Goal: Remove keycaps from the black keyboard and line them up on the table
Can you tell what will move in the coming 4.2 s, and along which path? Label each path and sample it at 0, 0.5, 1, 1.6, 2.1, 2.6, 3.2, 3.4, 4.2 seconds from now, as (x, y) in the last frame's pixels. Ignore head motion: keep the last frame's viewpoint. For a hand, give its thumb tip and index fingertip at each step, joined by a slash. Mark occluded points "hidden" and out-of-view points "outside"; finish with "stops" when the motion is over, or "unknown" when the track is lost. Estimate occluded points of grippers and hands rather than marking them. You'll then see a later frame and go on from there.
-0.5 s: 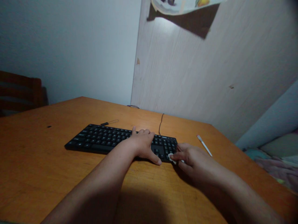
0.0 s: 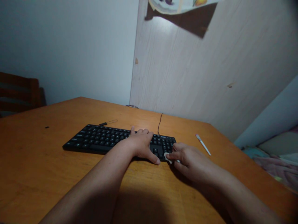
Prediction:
white cleaning wipe: (168, 157) (176, 157) (177, 159) (176, 155) (178, 157) (181, 159) (180, 149) (177, 148) (175, 141)
right hand: (175, 163)/(169, 164) (184, 162)/(182, 168) (182, 163)/(181, 169) (182, 159)/(179, 163) unknown

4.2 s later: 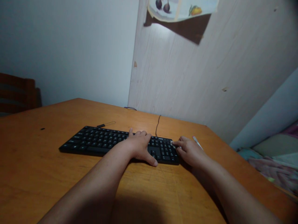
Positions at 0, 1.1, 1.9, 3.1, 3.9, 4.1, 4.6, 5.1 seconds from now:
white cleaning wipe: (172, 143) (171, 142) (171, 148) (166, 143) (167, 152) (168, 159) (162, 144) (164, 152)
right hand: (179, 147)/(174, 148) (178, 146)/(171, 144) (178, 153)/(172, 154) (172, 147)/(166, 143) (174, 160)/(169, 161) (175, 165)/(171, 168) (169, 149)/(162, 146) (171, 160)/(166, 160)

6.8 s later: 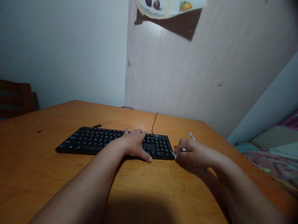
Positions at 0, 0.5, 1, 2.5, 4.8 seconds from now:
white cleaning wipe: (176, 153) (177, 148) (178, 150) hidden (168, 138)
right hand: (181, 155)/(177, 156) (177, 152)/(175, 152) (172, 144)/(172, 144) unknown

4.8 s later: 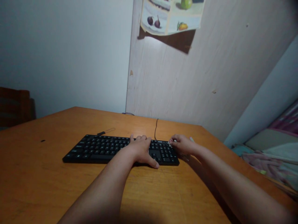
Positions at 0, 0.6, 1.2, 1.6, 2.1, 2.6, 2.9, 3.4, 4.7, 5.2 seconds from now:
white cleaning wipe: (171, 144) (161, 143) (168, 142) (162, 143) (169, 142) (165, 142) (171, 142) (163, 143) (164, 141) (160, 144)
right hand: (170, 144)/(171, 146) (161, 143)/(160, 144) (168, 143)/(167, 144) (162, 143)/(161, 144) (168, 143)/(167, 144) (166, 143)/(164, 144) (170, 143)/(169, 145) (163, 144)/(162, 144) (165, 143)/(164, 144) (163, 145)/(160, 145)

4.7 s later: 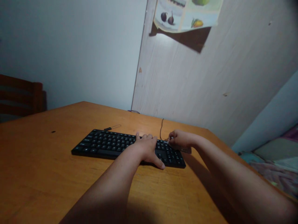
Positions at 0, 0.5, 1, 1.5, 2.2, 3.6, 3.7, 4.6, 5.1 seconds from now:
white cleaning wipe: (170, 141) (166, 144) hidden hidden (173, 158) hidden hidden (177, 158) (169, 149)
right hand: (171, 144)/(170, 144) (169, 146)/(166, 146) (170, 154)/(171, 155) (173, 162)/(171, 162) (171, 160)/(170, 161) (170, 151)/(167, 151) (171, 154)/(169, 156) (175, 156)/(174, 159) (169, 152)/(168, 151)

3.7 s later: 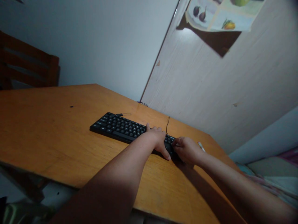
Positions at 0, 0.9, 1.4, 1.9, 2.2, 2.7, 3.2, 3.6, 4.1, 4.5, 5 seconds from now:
white cleaning wipe: hidden (182, 152) (175, 144) (171, 138) (178, 150) (191, 154) (183, 147) (183, 147) (185, 156) (178, 142) (182, 152)
right hand: (177, 149)/(174, 150) (180, 151)/(179, 153) (174, 146)/(173, 146) (172, 138)/(171, 138) (175, 148)/(173, 148) (182, 142)/(182, 143) (176, 140)/(177, 142) (175, 141)/(175, 141) (177, 144)/(176, 142) (179, 144)/(176, 145) (181, 152)/(177, 152)

